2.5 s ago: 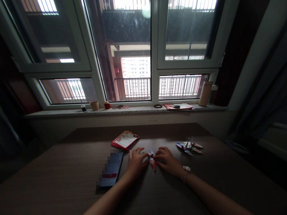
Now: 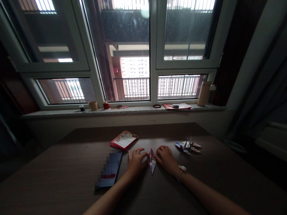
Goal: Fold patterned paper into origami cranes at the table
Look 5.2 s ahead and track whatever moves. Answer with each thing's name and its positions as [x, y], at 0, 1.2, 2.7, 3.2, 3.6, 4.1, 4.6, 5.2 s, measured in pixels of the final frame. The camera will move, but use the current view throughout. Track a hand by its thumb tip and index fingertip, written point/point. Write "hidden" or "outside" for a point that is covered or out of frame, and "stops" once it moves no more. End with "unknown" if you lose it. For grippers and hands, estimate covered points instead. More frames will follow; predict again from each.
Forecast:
right hand: [155, 155]/[156, 157] [155, 162]/[151, 162] [154, 162]/[149, 161] [154, 162]/[150, 160] [154, 163]/[155, 162] [155, 163]/[156, 162] [155, 161]/[157, 161] [155, 162]/[152, 161]

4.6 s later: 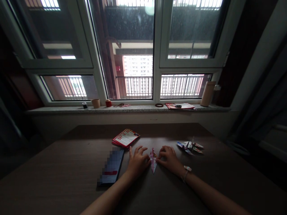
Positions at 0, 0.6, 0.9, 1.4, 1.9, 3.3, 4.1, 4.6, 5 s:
left hand: [149, 161]/[150, 160] [151, 162]/[153, 159] [151, 162]/[152, 161] [152, 163]/[153, 160] [152, 162]/[152, 160] [149, 161]/[150, 159] [149, 160]/[150, 154] stops
right hand: [157, 160]/[158, 160] [157, 160]/[153, 160] [156, 160]/[153, 160] [157, 159]/[154, 158] [155, 161]/[154, 159] [157, 159]/[156, 157] [155, 164]/[151, 156] [156, 158]/[154, 152] [158, 155]/[156, 149]

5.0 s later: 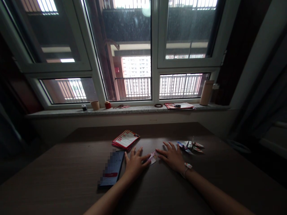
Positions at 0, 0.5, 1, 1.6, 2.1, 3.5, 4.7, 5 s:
left hand: [150, 161]/[150, 155] [150, 161]/[151, 155] [150, 161]/[151, 155] [150, 160]/[151, 155] [150, 160]/[150, 159] [155, 168]/[151, 158] [153, 164]/[152, 159] [155, 168]/[152, 157]
right hand: [158, 155]/[157, 149] [159, 155]/[158, 147] [156, 158]/[154, 152] [158, 155]/[157, 148] [157, 158]/[153, 155] [157, 158]/[155, 157] [159, 173]/[155, 157] [160, 174]/[155, 156]

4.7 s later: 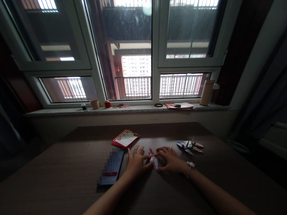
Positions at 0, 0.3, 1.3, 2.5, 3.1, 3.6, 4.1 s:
left hand: [153, 164]/[151, 158] [155, 168]/[151, 156] [150, 169]/[151, 155] [150, 162]/[150, 158] [151, 161]/[150, 158] stops
right hand: [158, 173]/[155, 157] [160, 174]/[155, 156] [160, 159]/[157, 157] [157, 162]/[156, 162] [156, 160]/[156, 160] stops

